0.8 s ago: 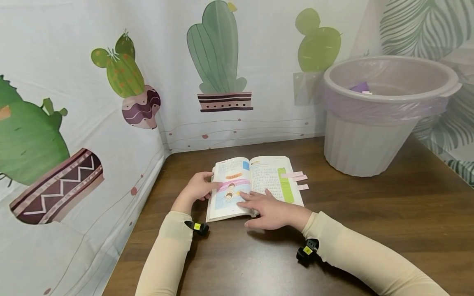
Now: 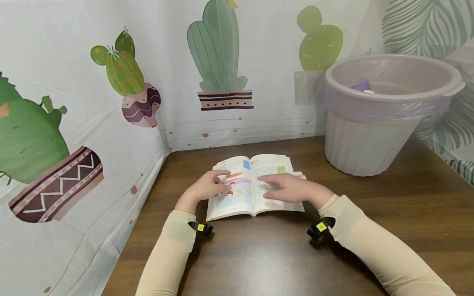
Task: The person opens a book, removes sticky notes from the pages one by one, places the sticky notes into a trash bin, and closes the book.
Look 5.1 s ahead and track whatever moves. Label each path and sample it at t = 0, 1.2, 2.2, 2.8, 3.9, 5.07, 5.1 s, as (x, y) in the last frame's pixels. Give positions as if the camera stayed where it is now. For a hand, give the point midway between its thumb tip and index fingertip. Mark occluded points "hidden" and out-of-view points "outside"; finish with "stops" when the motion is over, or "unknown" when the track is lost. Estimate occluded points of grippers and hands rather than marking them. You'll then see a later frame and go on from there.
pale pink sticky note: (296, 173) (296, 173) (295, 173) (294, 173) (287, 175) (284, 179) (283, 179)
left hand: (227, 180) (258, 165) (279, 169) stops
right hand: (256, 186) (285, 170) (293, 172) (293, 171) (283, 172) stops

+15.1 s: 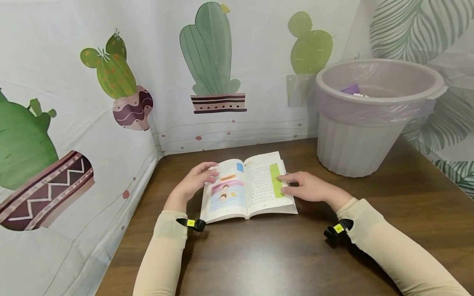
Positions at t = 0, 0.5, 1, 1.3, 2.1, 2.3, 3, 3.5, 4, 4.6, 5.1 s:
left hand: (211, 167) (210, 167) (208, 168) (208, 168) (206, 168) (205, 169) (203, 173) (207, 176) (211, 174) (219, 171) (235, 164)
right hand: (273, 183) (266, 175) (246, 167) (234, 168) (223, 194) (224, 202) (227, 213) (238, 198) (255, 187) (263, 187) (264, 187)

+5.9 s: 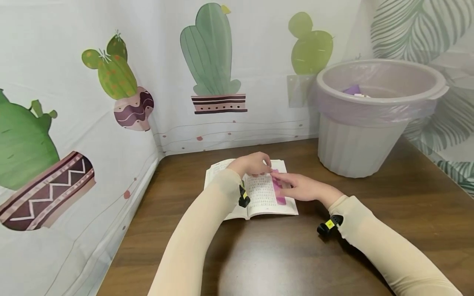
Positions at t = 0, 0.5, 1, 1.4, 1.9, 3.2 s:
right hand: (268, 182) (279, 176) (290, 177) (289, 179) (282, 179) (278, 178)

